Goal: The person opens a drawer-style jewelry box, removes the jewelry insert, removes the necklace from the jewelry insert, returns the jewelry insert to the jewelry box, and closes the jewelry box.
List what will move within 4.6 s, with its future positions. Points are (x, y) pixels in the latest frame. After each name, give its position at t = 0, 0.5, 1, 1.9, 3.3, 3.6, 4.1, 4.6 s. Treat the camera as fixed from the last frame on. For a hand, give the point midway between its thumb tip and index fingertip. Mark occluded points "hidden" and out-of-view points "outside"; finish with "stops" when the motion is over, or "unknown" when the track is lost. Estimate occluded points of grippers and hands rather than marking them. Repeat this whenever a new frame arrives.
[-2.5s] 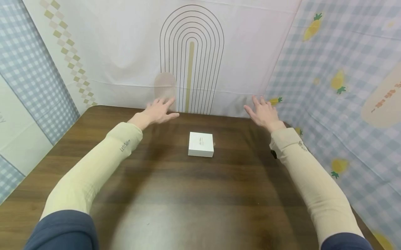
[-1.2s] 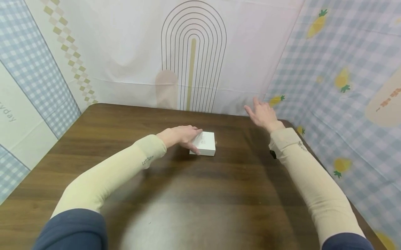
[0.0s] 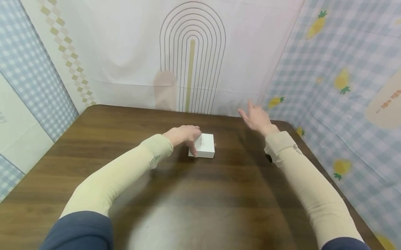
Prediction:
right hand: (245, 107) (241, 113) (237, 121) (227, 132) (219, 144) stops

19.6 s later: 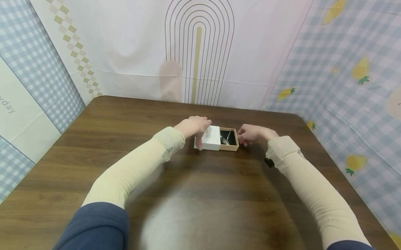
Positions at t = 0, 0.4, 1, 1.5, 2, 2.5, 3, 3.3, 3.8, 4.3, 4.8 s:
right hand: (243, 141) (243, 141) (244, 141) (244, 141) (243, 141) (244, 141) (244, 141) (244, 142) (239, 132) (234, 140) (234, 142)

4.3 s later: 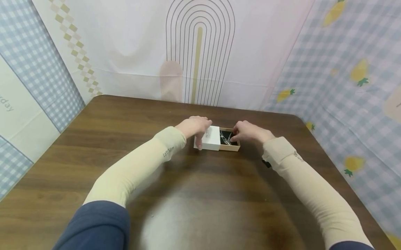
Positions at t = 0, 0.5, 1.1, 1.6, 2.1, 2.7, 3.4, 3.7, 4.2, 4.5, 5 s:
right hand: (234, 140) (234, 142) (234, 142) (234, 140) (234, 139) (231, 135) (231, 131) (231, 131) (231, 130) (231, 129) (235, 128)

